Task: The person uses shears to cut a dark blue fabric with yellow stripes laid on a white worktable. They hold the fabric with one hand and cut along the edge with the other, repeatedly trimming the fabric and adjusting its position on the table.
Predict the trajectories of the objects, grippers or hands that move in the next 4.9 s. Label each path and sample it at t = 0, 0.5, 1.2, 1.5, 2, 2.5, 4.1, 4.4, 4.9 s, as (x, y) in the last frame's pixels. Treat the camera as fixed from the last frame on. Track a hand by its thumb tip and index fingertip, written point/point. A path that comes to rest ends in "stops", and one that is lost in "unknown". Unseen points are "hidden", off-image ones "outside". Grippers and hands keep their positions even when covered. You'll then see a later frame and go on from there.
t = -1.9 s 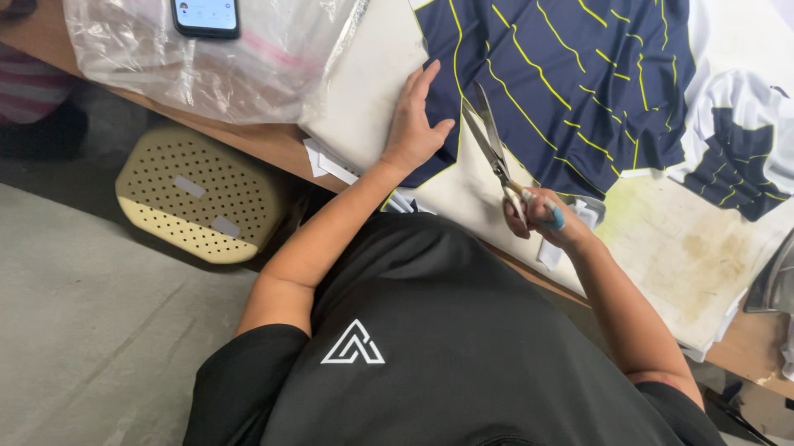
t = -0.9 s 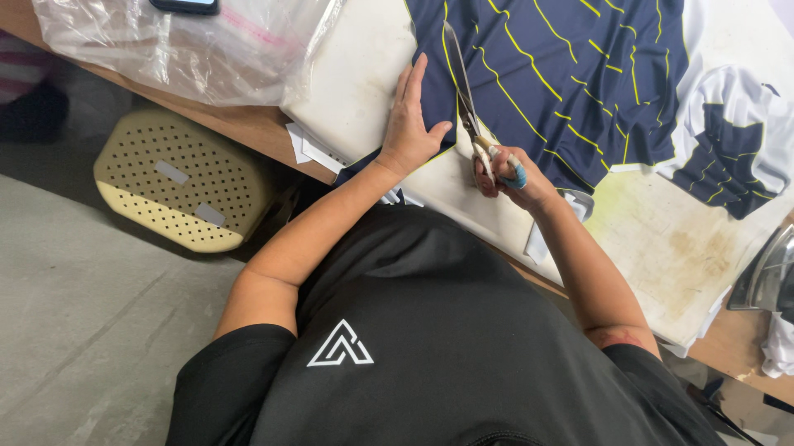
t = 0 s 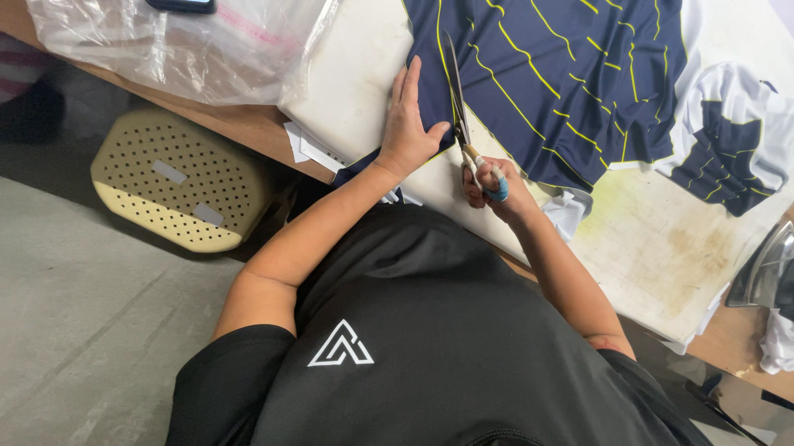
metal shears: (463, 136) (463, 141) (462, 149) (465, 133) (467, 110) (466, 110) (468, 116) (458, 106) (450, 90)
long navy fabric strip: (360, 168) (359, 172) (361, 180) (361, 184) (361, 185) (365, 182) (410, 166) stops
left hand: (446, 124)/(413, 57) (447, 126)/(414, 58) (447, 136)/(419, 70) (449, 140)/(425, 72) (453, 143)/(429, 74) (456, 143)/(428, 74) (419, 15)/outside (422, 57)/(411, 43) (423, 65)/outside
right hand: (479, 156)/(461, 174) (474, 161)/(464, 179) (475, 171)/(460, 192) (487, 160)/(460, 177) (488, 131)/(458, 155) (485, 132)/(464, 158) (481, 135)/(467, 161) (484, 132)/(459, 155) (472, 107)/(443, 138)

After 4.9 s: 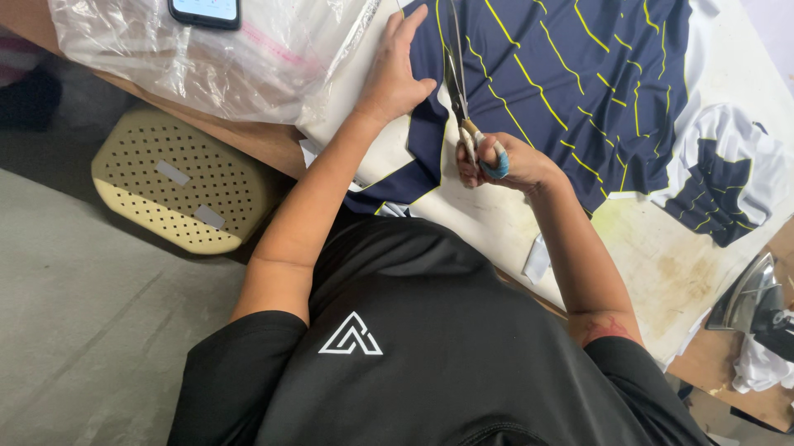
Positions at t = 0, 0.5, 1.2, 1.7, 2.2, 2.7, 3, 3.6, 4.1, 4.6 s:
metal shears: (462, 111) (455, 96) (451, 98) (456, 106) (457, 109) (456, 88) (452, 73) (452, 75) (451, 87) (511, 185)
navy fabric panel with yellow stripes: (572, 90) (572, 89) (571, 89) (572, 91) (575, 93) (576, 95) (577, 95) (576, 96) (576, 95) (535, 152)
long navy fabric strip: (413, 176) (412, 176) (413, 175) (415, 176) (419, 178) (421, 180) (421, 179) (422, 179) (421, 182) (385, 195)
small white fabric end piece: hidden hidden hidden hidden hidden (427, 11) (424, 12) (422, 13) (411, 27) (433, 87)
left hand: (433, 80)/outside (436, 84)/outside (431, 80)/outside (431, 83)/outside (437, 83)/outside (437, 96)/outside (438, 97)/outside (437, 99)/(411, 3) (424, 121)/(411, 31) (484, 69)/(493, 10)
right hand: (484, 133)/(451, 156) (477, 119)/(441, 142) (468, 112)/(445, 141) (459, 117)/(454, 148) (454, 124)/(458, 150) (484, 111)/(453, 137) (476, 96)/(449, 122) (466, 83)/(453, 119) (456, 110)/(456, 132) (522, 239)/(495, 225)

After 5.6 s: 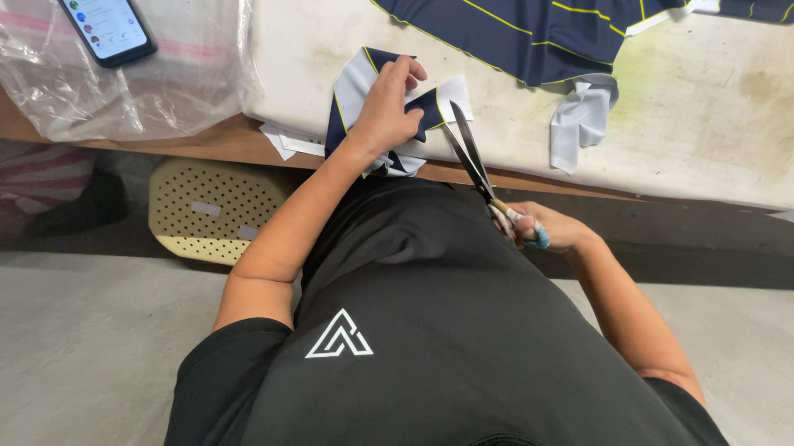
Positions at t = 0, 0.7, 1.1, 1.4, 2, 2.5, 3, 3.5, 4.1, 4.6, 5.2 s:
metal shears: (484, 188) (464, 149) (460, 145) (464, 152) (463, 161) (454, 148) (447, 148) (443, 148) (444, 148) (443, 138) (443, 138)
long navy fabric strip: (354, 105) (347, 97) (345, 90) (338, 89) (349, 82) (336, 85) (332, 89) (328, 89) stops
small white fabric end piece: (455, 97) (437, 95) (433, 88) (436, 91) (438, 93) (445, 88) (444, 88) (442, 89) (434, 87) stops
left hand: (421, 113)/(421, 77) (421, 115)/(411, 56) (424, 108)/(416, 45) (413, 100)/(421, 82) (425, 104)/(448, 88) (405, 125)/(398, 101) (413, 127)/(399, 97) (409, 130)/(397, 97) (405, 130)/(397, 96) stops
right hand: (524, 221)/(496, 229) (499, 186)/(474, 193) (495, 186)/(473, 190) (481, 194)/(476, 196) (474, 199)/(462, 196) (455, 192)/(456, 189) (449, 196)/(452, 190) (446, 188)/(451, 191) (468, 184)/(446, 194) (467, 173)/(444, 182) (468, 176)/(448, 183)

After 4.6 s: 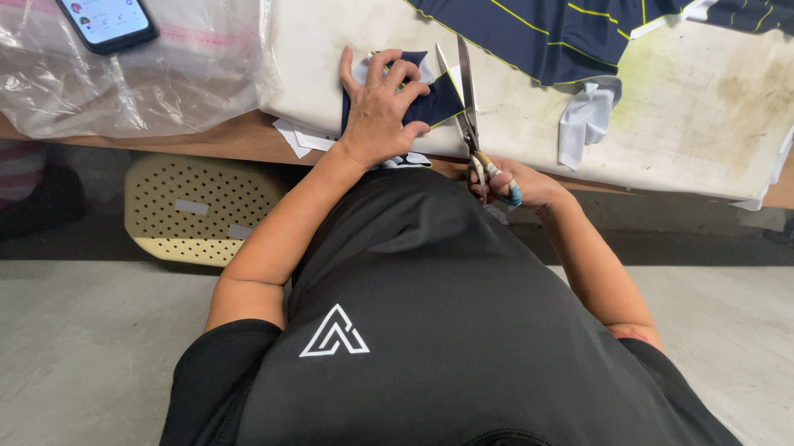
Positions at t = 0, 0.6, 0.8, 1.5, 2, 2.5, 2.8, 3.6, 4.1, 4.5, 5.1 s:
metal shears: (471, 140) (473, 140) (471, 141) (475, 143) (476, 143) (479, 143) (474, 145) (473, 148) (482, 155) (478, 151) (494, 145)
long navy fabric strip: (362, 89) (360, 89) (359, 88) (360, 90) (359, 97) (359, 97) (360, 98) (361, 100) (356, 105) stops
small white fabric end piece: (459, 87) (459, 88) (457, 87) (467, 90) (462, 90) (466, 91) (469, 94) (470, 93) (476, 102) (460, 99) (472, 89)
left hand: (428, 130)/(425, 98) (423, 130)/(422, 98) (423, 129)/(423, 97) (424, 130)/(424, 99) (435, 144)/(446, 125) (435, 146)/(444, 127) (435, 145)/(444, 128) (437, 146)/(446, 132) (428, 146)/(441, 135) (442, 124)/(445, 108) (442, 125)/(443, 109)
right hand: (502, 176)/(465, 181) (505, 179)/(470, 182) (504, 179)/(468, 181) (477, 183)/(486, 189) (506, 183)/(474, 187) (495, 183)/(485, 183) (489, 183)/(477, 186) (487, 188)/(478, 189) (480, 190)/(482, 191) (492, 186)/(485, 197) (486, 173)/(492, 186)

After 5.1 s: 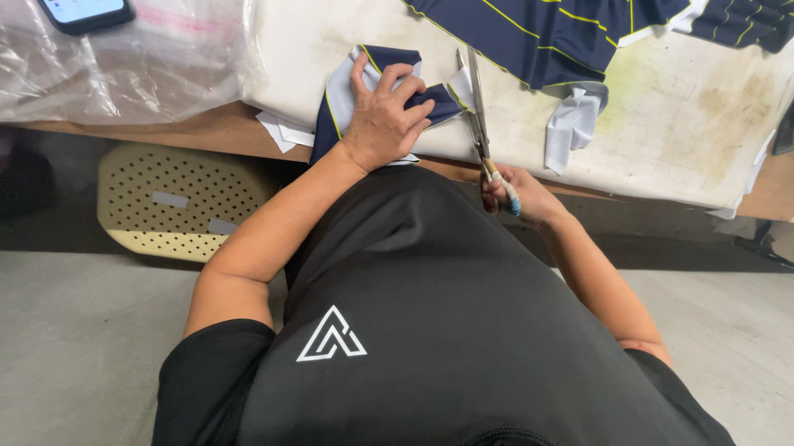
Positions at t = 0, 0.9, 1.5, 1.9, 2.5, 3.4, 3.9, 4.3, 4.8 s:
metal shears: (483, 146) (507, 149) (504, 164) (508, 137) (495, 100) (503, 100) stops
long navy fabric strip: (339, 97) (353, 87) (370, 98) (364, 108) (373, 115) (441, 123) outside outside outside
small white fabric end piece: (462, 89) (506, 77) (509, 35) (510, 41) (529, 31) (458, 24) stops
small white fabric end piece: hidden hidden hidden hidden hidden (426, 178) (402, 175) (350, 90) hidden
left hand: (431, 124)/(433, 108) (483, 124)/(481, 115) (452, 85)/(508, 33) (453, 94)/(508, 36) (454, 104)/(511, 35) (663, 10)/outside (383, 144)/(389, 131) (370, 58)/outside (304, 43)/outside
right hand: (474, 174)/(479, 187) (513, 205)/(504, 194) (552, 222)/(514, 210) (551, 202)/(514, 180) (534, 169)/(497, 149) (610, 0)/(585, 6) unknown

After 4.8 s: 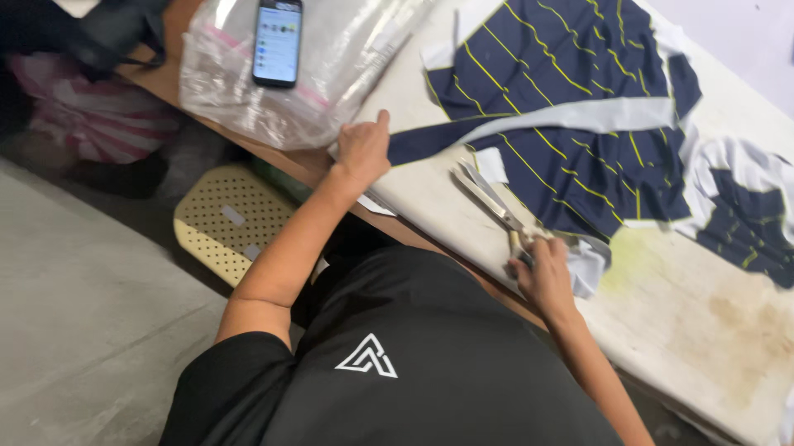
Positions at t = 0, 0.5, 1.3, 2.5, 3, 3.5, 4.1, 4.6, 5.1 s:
metal shears: (509, 221) (511, 220) (475, 220) (428, 199) (424, 197) (420, 190) (414, 195) (419, 202) (417, 206)
small white fabric end piece: hidden hidden (390, 155) (388, 154) (385, 143) (391, 160) (385, 160) (379, 161) (373, 166)
left hand: (384, 151)/(391, 118) (389, 156)/(409, 131) (386, 144)/(380, 124) (392, 162)/(375, 138) (406, 152)/(382, 128) (403, 169)/(378, 138) (400, 172)/(376, 142) (400, 179)/(375, 149) (402, 189)/(376, 158)
right hand: (512, 261)/(528, 241) (532, 261)/(545, 240) (502, 258)/(494, 262) (473, 224)/(463, 243) (480, 218)/(457, 238) (465, 213)/(459, 237) (459, 228)/(459, 239) (456, 238)/(462, 243) (459, 245)/(459, 249)

